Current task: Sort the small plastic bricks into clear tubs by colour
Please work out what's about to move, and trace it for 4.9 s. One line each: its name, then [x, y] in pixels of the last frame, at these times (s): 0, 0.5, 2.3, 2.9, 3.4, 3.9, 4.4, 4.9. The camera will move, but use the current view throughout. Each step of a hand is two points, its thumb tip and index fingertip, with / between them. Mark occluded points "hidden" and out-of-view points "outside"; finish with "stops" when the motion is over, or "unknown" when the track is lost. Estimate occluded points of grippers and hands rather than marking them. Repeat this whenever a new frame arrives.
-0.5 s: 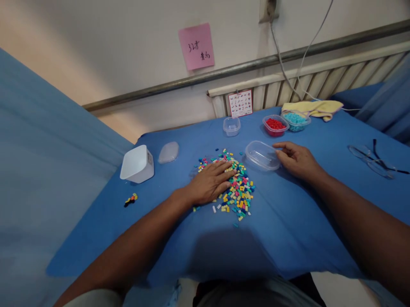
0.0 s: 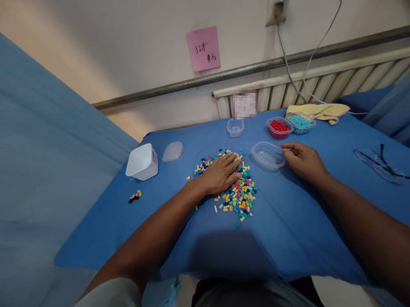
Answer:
left hand: [242, 175]/[240, 160] [262, 217]/[263, 192] [221, 177]/[218, 164] [243, 217]/[245, 188] [224, 214]/[228, 189] [228, 176]/[225, 161] [247, 212]/[251, 187] [240, 196]/[241, 174]
right hand: [282, 151]/[280, 149] [280, 152]/[279, 149] [280, 151]/[279, 151] [278, 152]/[279, 152] [277, 152]/[279, 151] [287, 147]/[287, 148] [269, 171]/[266, 156] [266, 172]/[259, 158]

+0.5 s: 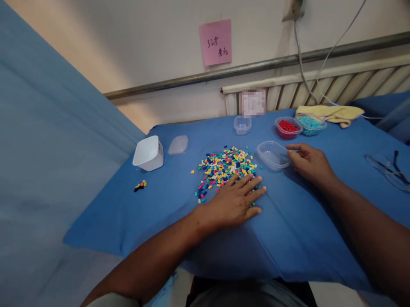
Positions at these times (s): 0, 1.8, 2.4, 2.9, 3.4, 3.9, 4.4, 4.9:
pile of mixed-colour small bricks: [227, 173] [234, 177] [229, 173] [232, 177] [234, 180] [231, 174] stops
left hand: [264, 214]/[265, 190] [224, 173]/[222, 159] [245, 213]/[248, 185] [225, 208]/[231, 185] [232, 172]/[229, 157] [249, 208]/[253, 184] [242, 192]/[244, 171] [239, 199]/[241, 174]
right hand: [286, 152]/[284, 149] [286, 151]/[285, 150] [284, 152]/[285, 152] [283, 151]/[285, 150] [294, 146]/[293, 148] [273, 170]/[271, 155] [270, 171]/[264, 157] [269, 169]/[263, 156]

